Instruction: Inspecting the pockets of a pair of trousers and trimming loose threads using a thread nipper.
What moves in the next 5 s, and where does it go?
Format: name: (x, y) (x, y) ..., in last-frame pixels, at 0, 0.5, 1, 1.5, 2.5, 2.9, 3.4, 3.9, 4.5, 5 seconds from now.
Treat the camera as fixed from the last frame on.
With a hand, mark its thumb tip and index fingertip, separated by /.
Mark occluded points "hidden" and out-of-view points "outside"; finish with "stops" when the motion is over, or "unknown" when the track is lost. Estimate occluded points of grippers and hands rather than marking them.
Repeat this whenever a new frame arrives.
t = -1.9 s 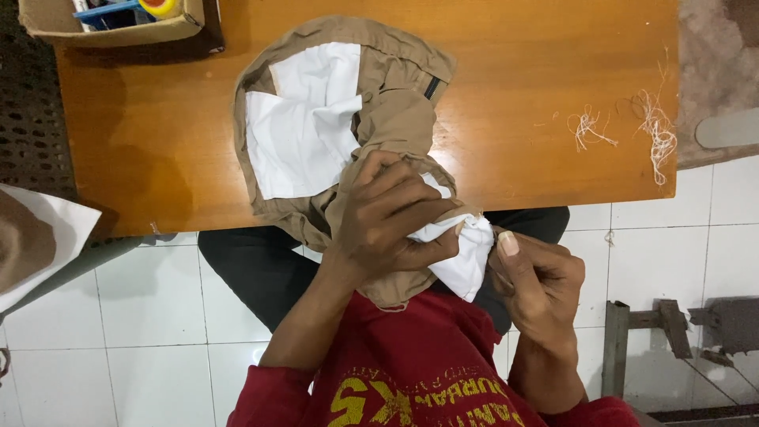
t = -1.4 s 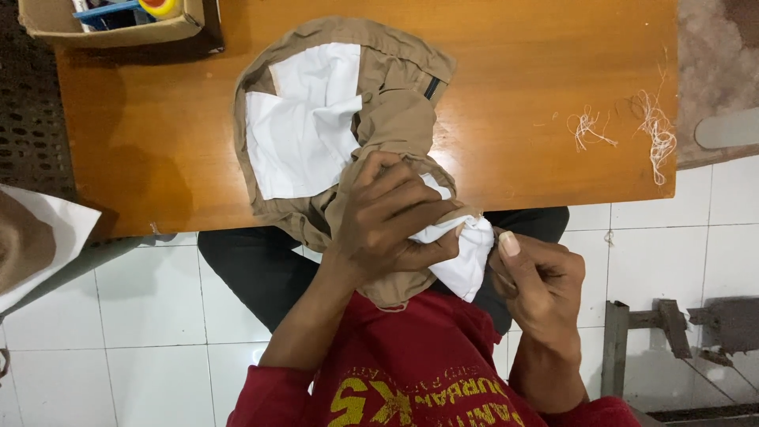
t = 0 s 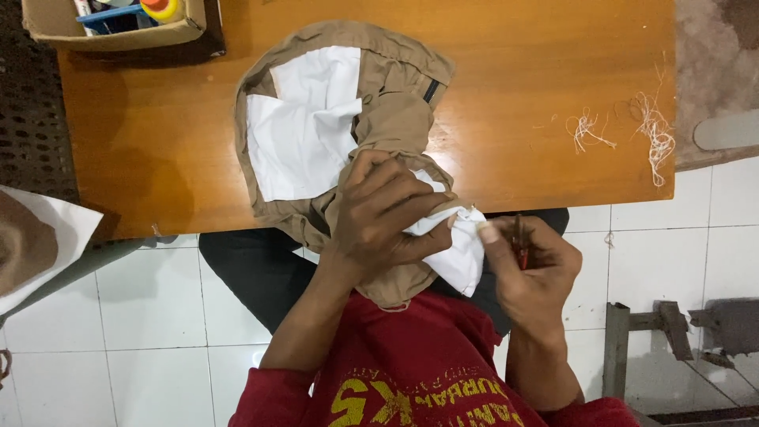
red thread nipper: (521, 243) (510, 240) (534, 212) (538, 208) (525, 237) (576, 235) (622, 238) (656, 232) (728, 203) (680, 159)
left hand: (459, 211)/(450, 201) (470, 219)/(453, 211) (459, 214)/(452, 208) (441, 207)/(451, 194) (432, 181)/(437, 170) (413, 159)/(419, 146) (475, 280)/(460, 229) (432, 238)/(448, 232) (425, 242)/(430, 245) (449, 242)/(397, 204)
right hand: (484, 226)/(485, 229) (464, 221)/(479, 201) (503, 190)/(492, 201) (512, 187)/(493, 200) (484, 210)/(485, 223) (534, 207)/(526, 221) (591, 211)/(576, 229) (637, 205)/(601, 229) (722, 166)/(679, 187) (675, 118)/(631, 145)

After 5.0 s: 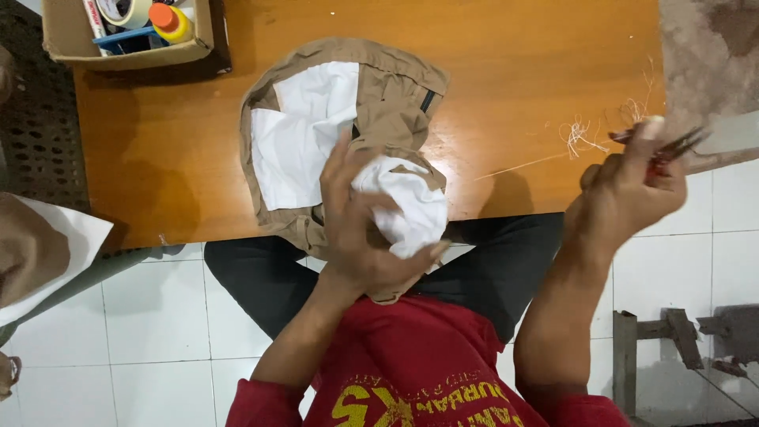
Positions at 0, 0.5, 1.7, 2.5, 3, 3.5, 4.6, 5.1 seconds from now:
red thread nipper: (666, 158) (497, 259) (515, 215) (494, 242) hidden hidden (575, 169) (514, 213)
left hand: (444, 240)/(394, 205) (434, 205)/(432, 178) (445, 199)/(451, 176) (447, 203)/(454, 183) (449, 203)/(456, 182) (450, 204)/(457, 183) (411, 183)/(409, 165) (435, 248)/(397, 171)
right hand: (659, 119)/(619, 146) (463, 247)/(482, 211) (505, 197)/(489, 173) (468, 209)/(464, 198) (469, 209)/(465, 198) (471, 208)/(467, 197) (570, 147)/(586, 138) (512, 180)/(505, 225)

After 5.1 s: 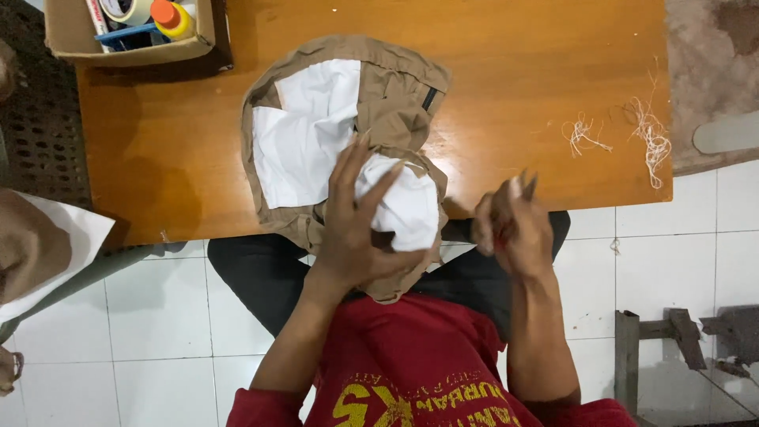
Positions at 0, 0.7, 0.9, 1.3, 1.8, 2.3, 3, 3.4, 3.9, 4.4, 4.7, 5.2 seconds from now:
brown trousers with white pockets: (353, 164) (355, 167) (352, 168) (352, 167) (353, 174) (352, 180) (333, 188) (334, 195) (349, 184) (375, 187) (379, 188) (386, 192)
red thread nipper: (515, 211) (505, 205) (485, 219) (482, 211) (486, 154) (484, 152) (482, 178) stops
left hand: (435, 246)/(397, 170) (393, 216)/(367, 177) (357, 204)/(349, 197) (337, 196)/(326, 205) (343, 185)/(330, 153) (344, 186)/(349, 200) (307, 127)/(339, 134) (457, 234)/(470, 207) (484, 237)/(502, 222) (283, 148)/(241, 124) (278, 118)/(281, 102) (271, 87)/(310, 102)
right hand: (512, 179)/(505, 224) (521, 164)/(480, 184) (482, 179)/(488, 212) (475, 175)/(477, 210) (485, 157)/(495, 156) (471, 160)/(499, 143) (350, 252)/(327, 245) (326, 234)/(314, 224) (373, 189)/(364, 179) (405, 208)/(397, 195) (421, 216)/(412, 199) (414, 242)/(403, 216)

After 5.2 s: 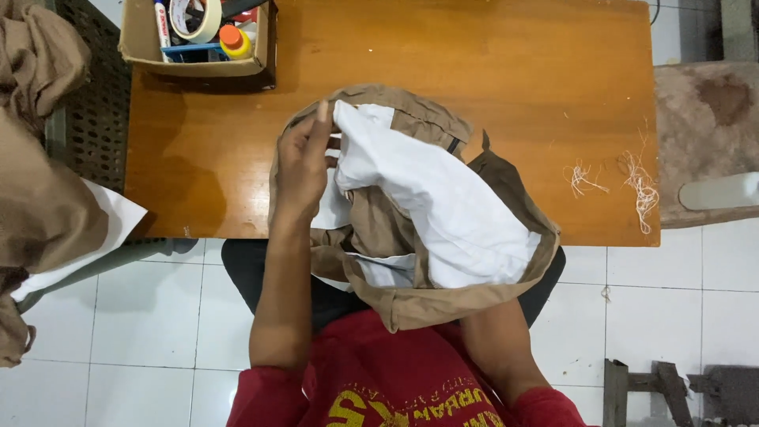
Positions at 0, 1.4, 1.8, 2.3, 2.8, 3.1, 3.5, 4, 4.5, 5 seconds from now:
brown trousers with white pockets: (406, 209) (392, 200) (392, 201) (393, 199) (393, 201) (392, 201) (365, 184) (360, 213) (341, 223) (345, 204)
left hand: (325, 105)/(352, 122) (354, 162)/(336, 160) (367, 188)/(363, 201) (386, 188)/(354, 131) (390, 190)/(392, 159) (388, 196)/(382, 186) (433, 272)/(409, 200) (322, 281)/(313, 252) (218, 254)/(215, 236) (237, 187)/(241, 186)
right hand: (424, 260)/(415, 235) (498, 191)/(498, 170) (498, 192)/(499, 168) (504, 196)/(503, 172) (526, 193)/(517, 164) (531, 196)/(519, 166) (467, 245)/(415, 201) (397, 221)/(390, 201) (395, 242)/(367, 205) (471, 157)/(483, 147)

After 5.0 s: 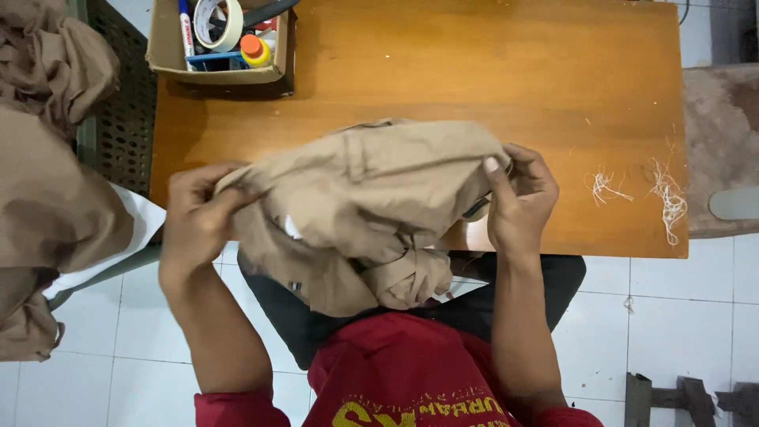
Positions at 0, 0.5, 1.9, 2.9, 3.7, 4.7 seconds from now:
brown trousers with white pockets: (362, 208) (378, 198) (385, 191) (411, 203) (415, 198) (404, 208)
left hand: (257, 189)/(261, 188) (329, 98)/(346, 119) (336, 138)/(346, 124) (430, 194)/(411, 169) (431, 211)/(397, 216) (388, 215)/(402, 165)
right hand: (490, 163)/(503, 152) (405, 200)/(434, 180) (390, 207)/(410, 159) (464, 204)/(455, 194) (470, 177)/(463, 166) (458, 196)/(451, 192)

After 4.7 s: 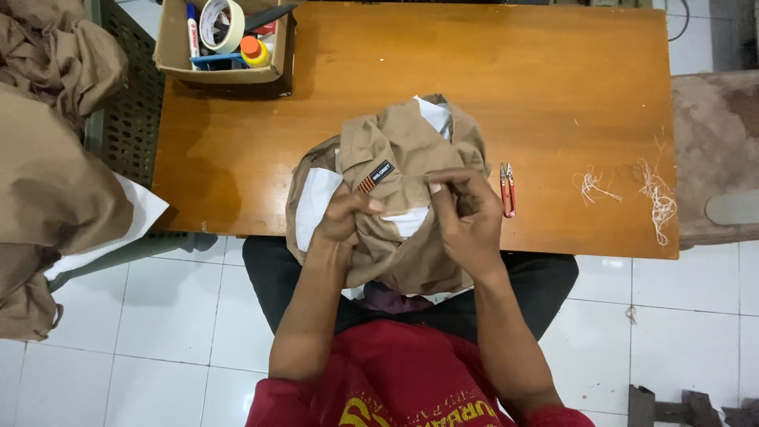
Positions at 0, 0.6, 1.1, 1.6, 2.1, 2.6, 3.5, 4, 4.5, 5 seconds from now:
left hand: (376, 208)/(391, 160) (384, 208)/(381, 220) (410, 217)/(414, 181) (416, 241)/(429, 212) (418, 242)/(429, 232) (423, 226)/(428, 231) (424, 218)/(425, 194) (423, 221)/(420, 192) (414, 224)/(411, 193) (418, 219)/(415, 203)
right hand: (438, 186)/(430, 181) (445, 185)/(449, 172) (443, 185)/(440, 183) (432, 253)/(445, 212) (431, 232)/(443, 216) (445, 207)/(440, 206) (427, 211)/(437, 186) (441, 197)/(434, 198) (480, 191)/(469, 157) (513, 193)/(526, 196)

